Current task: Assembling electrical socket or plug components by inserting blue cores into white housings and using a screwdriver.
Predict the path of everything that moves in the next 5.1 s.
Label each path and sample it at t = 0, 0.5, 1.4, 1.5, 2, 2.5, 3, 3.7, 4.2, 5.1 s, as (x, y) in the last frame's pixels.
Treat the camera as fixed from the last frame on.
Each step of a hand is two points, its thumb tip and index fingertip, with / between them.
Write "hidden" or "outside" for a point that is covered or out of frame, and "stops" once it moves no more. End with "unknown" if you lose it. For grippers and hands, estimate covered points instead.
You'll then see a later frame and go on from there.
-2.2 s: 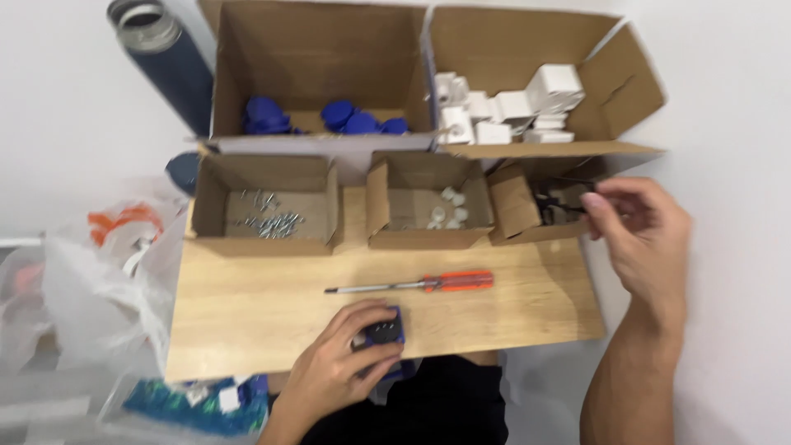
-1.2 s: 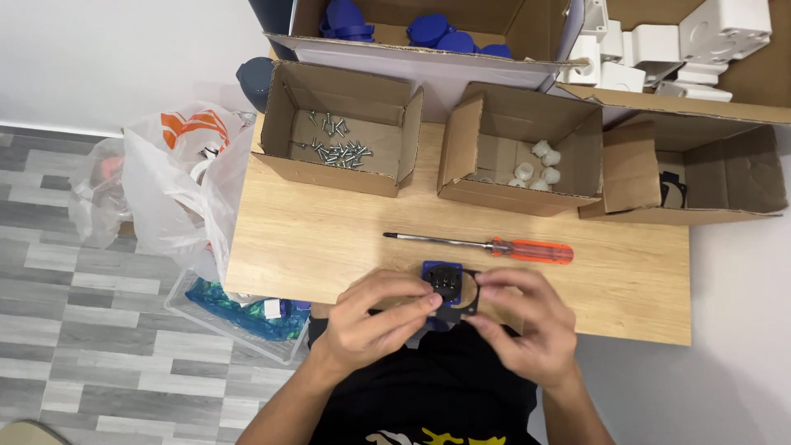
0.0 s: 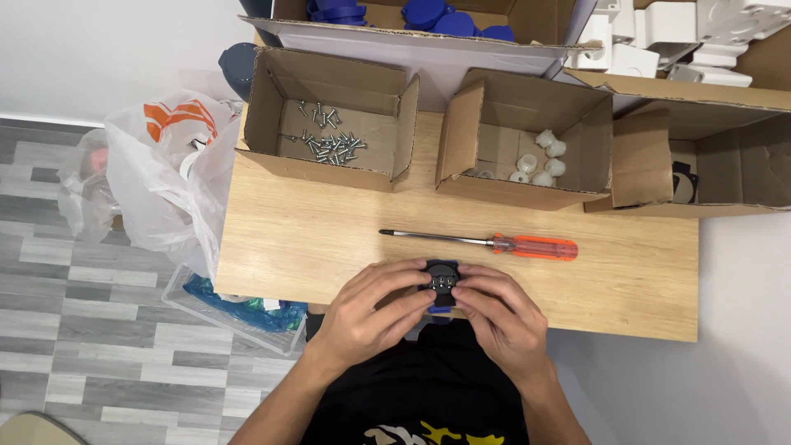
blue socket core with black terminal back: (441, 286) (438, 287) (440, 288) (440, 288) (438, 289) (436, 290) (437, 290) (435, 287) (440, 282) (505, 296)
black square gasket: (442, 283) (440, 283) (441, 285) (440, 285) (438, 287) (436, 290) (437, 290) (435, 287) (440, 284) (504, 301)
left hand: (429, 305)/(431, 295) (437, 309)/(421, 266) (429, 305)/(425, 298) (428, 304)/(423, 300) (419, 302)/(419, 302) (436, 320)/(417, 290) (439, 321)/(418, 280) (432, 318)/(421, 298) (430, 308)/(425, 308) (476, 318)/(498, 259)
right hand: (458, 297)/(454, 289) (463, 296)/(455, 290) (454, 299)/(458, 296) (455, 300)/(457, 297) (451, 309)/(452, 302) (453, 313)/(451, 307) (450, 317)/(449, 310) (441, 325)/(440, 311) (469, 274)/(459, 255) (531, 293)/(530, 279)

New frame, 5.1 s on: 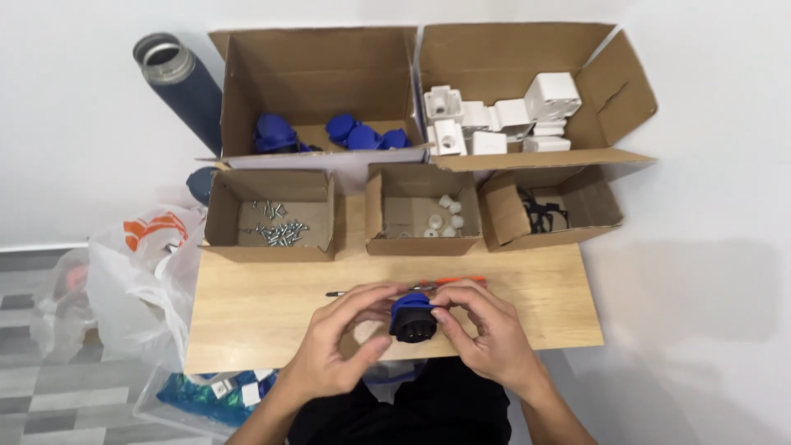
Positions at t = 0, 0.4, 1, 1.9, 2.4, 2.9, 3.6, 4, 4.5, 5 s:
blue socket core with black terminal back: (413, 318) (441, 250) (386, 46) (240, 19) (297, 58) (326, 99) (406, 179) stops
black square gasket: (413, 321) (441, 254) (390, 46) (244, 14) (300, 55) (332, 101) hidden hidden hidden hidden
white socket housing: (442, 104) (442, 104) (442, 104) (479, 89) (476, 101) (421, 155) (424, 184) (424, 182) stops
left hand: (388, 336)/(398, 288) (423, 247)/(438, 223) (392, 90)/(379, 3) (284, 83)/outside (338, 117)/outside (316, 158)/(331, 68) (405, 212)/(443, 151) (403, 208)/(444, 153) (400, 203)/(442, 161) (420, 216)/(439, 176)
right hand: (437, 313)/(435, 303) (461, 246)/(460, 230) (481, 82)/(467, 66) (488, 96)/(491, 93) (478, 168)/(497, 140) (427, 207)/(452, 104) (426, 223)/(457, 89) (429, 225)/(458, 93) (424, 221)/(448, 96) (422, 220)/(458, 101)

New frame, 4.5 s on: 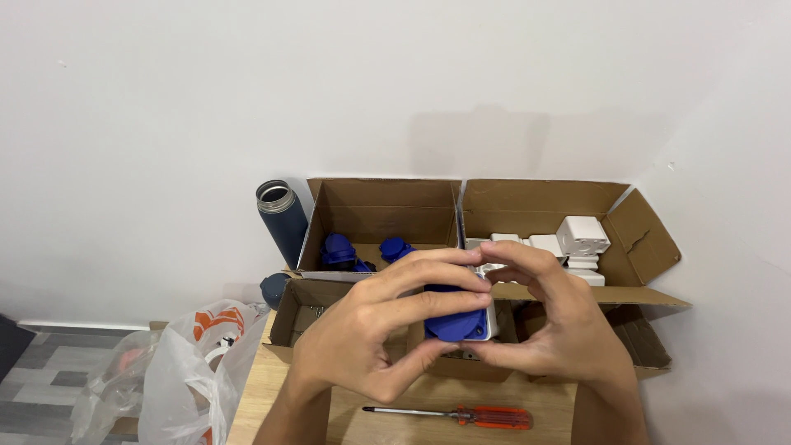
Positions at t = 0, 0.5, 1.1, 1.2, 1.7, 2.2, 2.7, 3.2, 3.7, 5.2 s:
blue socket core with black terminal back: (455, 314) (455, 316) (454, 294) (454, 297) (459, 278) (426, 295) (399, 294) (374, 280) (400, 262) (449, 327)
white socket housing: (467, 314) (461, 309) (452, 246) (450, 245) (430, 223) (384, 239) (360, 248) (356, 234) (418, 233) (462, 277)
small white cable grommet: hidden hidden hidden hidden hidden hidden hidden hidden (528, 282) (504, 294)
left hand: (450, 334)/(484, 305) (466, 345)/(482, 315) (473, 317)/(454, 216) (475, 318)/(446, 212) (477, 311)/(444, 208) (438, 319)/(393, 211) (418, 315)/(368, 203) (383, 306)/(364, 191) (402, 259)/(419, 209) (465, 360)/(463, 249)
right hand: (466, 347)/(488, 249) (464, 346)/(496, 253) (455, 314)/(498, 266) (457, 316)/(497, 264) (466, 312)/(505, 245) (456, 330)/(470, 339) (476, 338)/(475, 339) (490, 339)/(471, 346) (529, 301)/(538, 272) (498, 303)/(507, 292)

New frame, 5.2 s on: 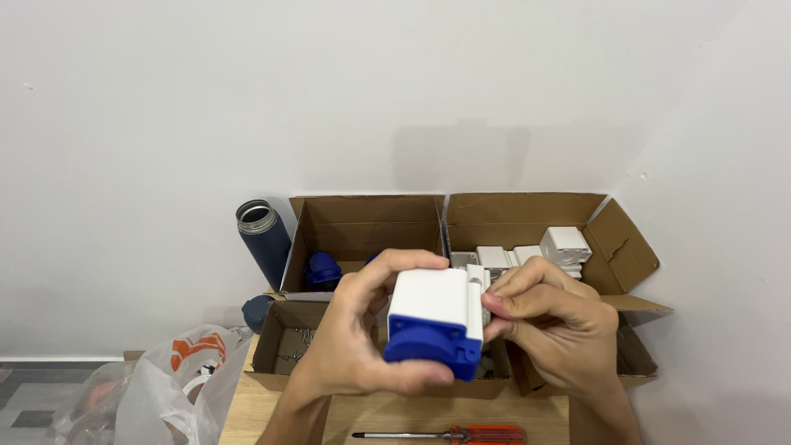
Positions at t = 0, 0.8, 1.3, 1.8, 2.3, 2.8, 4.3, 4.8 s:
blue socket core with black terminal back: (431, 347) (436, 363) outside outside outside outside outside outside
white socket housing: (436, 302) (454, 317) (409, 444) outside outside outside outside outside
orange-handled screwdriver: (442, 435) (442, 435) (442, 435) (428, 430) (438, 434) (522, 375) outside outside
left hand: (448, 381)/(443, 266) (451, 323)/(468, 303) outside/(412, 402) outside/(363, 444) outside/(351, 437) outside/(344, 443) outside outside
right hand: (481, 319)/(489, 308) (492, 276)/(464, 284) (498, 337)/(485, 322) outside/(459, 417) outside/(479, 427) (600, 400)/(599, 366) outside outside

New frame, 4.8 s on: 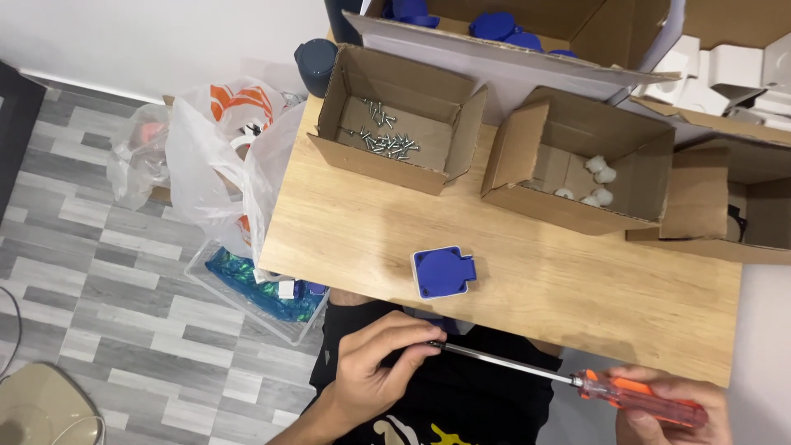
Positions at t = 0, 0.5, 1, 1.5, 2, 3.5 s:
orange-handled screwdriver: (571, 379) (568, 376) (532, 370) (587, 394) (610, 332) (552, 306)
small silver screw: (434, 344) (424, 333) (419, 341) (459, 393) (465, 295) (452, 286)
left hand: (436, 344)/(437, 329) (421, 331)/(418, 334) (414, 340)/(413, 336) (467, 414)/(460, 374) (447, 298)/(432, 267) (453, 296)/(439, 266)
right hand: (640, 406)/(659, 391) (632, 408)/(663, 394) (573, 401)/(587, 384) (716, 385)/(617, 373) (741, 384)/(724, 312) (614, 313)/(598, 279)

